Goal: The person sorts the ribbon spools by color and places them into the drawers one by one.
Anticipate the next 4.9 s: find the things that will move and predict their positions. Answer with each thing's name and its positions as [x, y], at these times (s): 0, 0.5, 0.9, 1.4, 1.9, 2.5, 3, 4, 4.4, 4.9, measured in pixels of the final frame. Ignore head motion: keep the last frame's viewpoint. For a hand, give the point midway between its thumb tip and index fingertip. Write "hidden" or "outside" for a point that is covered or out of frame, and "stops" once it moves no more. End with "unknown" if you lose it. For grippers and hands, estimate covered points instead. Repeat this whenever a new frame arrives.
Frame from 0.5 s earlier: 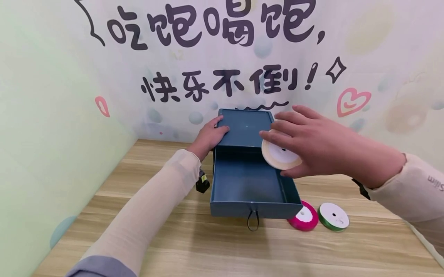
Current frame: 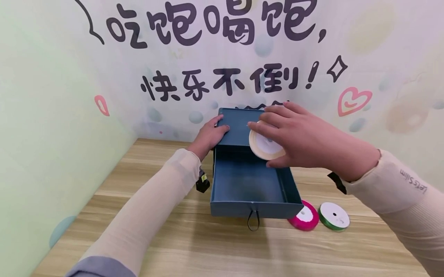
cream ribbon spool: [267, 142] [262, 134] [253, 139] [247, 145] [241, 152] [242, 157] [240, 161] [240, 170] [240, 173] [241, 175]
right hand: [259, 148] [251, 139] [244, 142] [238, 148] [233, 156] [233, 160] [231, 164] [233, 175] stops

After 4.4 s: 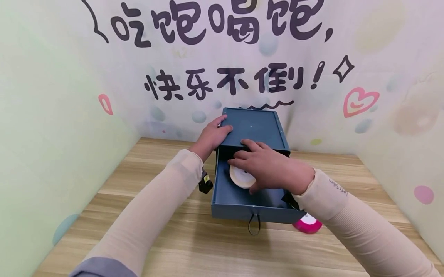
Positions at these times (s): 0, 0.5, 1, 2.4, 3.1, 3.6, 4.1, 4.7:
right hand: [237, 178] [237, 178] [236, 176] [243, 169] [246, 186] [237, 179] [235, 181] [234, 178]

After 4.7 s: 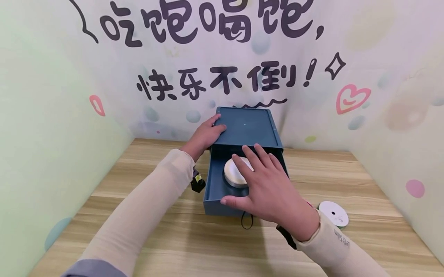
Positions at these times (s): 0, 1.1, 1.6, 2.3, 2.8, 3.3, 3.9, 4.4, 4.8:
blue drawer: [248, 182] [247, 174] [244, 164] [244, 159] [244, 158] stops
right hand: [227, 177] [229, 164] [229, 150] [230, 137] [232, 136] [234, 137] stops

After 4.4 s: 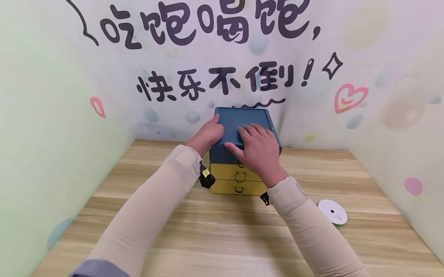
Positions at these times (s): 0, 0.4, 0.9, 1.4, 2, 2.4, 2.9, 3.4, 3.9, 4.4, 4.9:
right hand: [232, 137] [234, 137] [264, 133] [269, 153] [262, 166] [253, 173] [245, 175] [244, 176] [237, 180] [232, 179] [231, 175]

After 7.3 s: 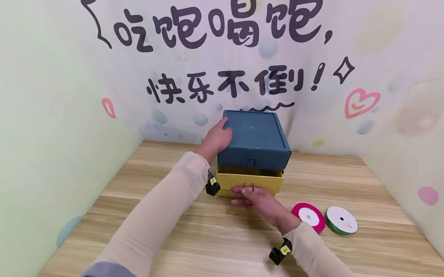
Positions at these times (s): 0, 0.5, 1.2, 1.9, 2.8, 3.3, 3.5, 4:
yellow drawer: [250, 181] [250, 182] [250, 185] [250, 188] [251, 192] [251, 195] [251, 196] [251, 200]
right hand: [235, 190] [235, 194] [234, 200] [235, 209] [235, 217] [236, 224] [236, 226] [236, 232]

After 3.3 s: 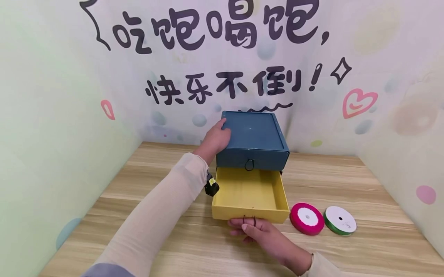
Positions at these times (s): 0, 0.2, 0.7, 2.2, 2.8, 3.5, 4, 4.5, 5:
yellow drawer: [250, 195] [249, 196] [250, 200] [250, 207] stops
right hand: [234, 224] [235, 226] [235, 232] [236, 248] [237, 250] outside outside [245, 260] [270, 215]

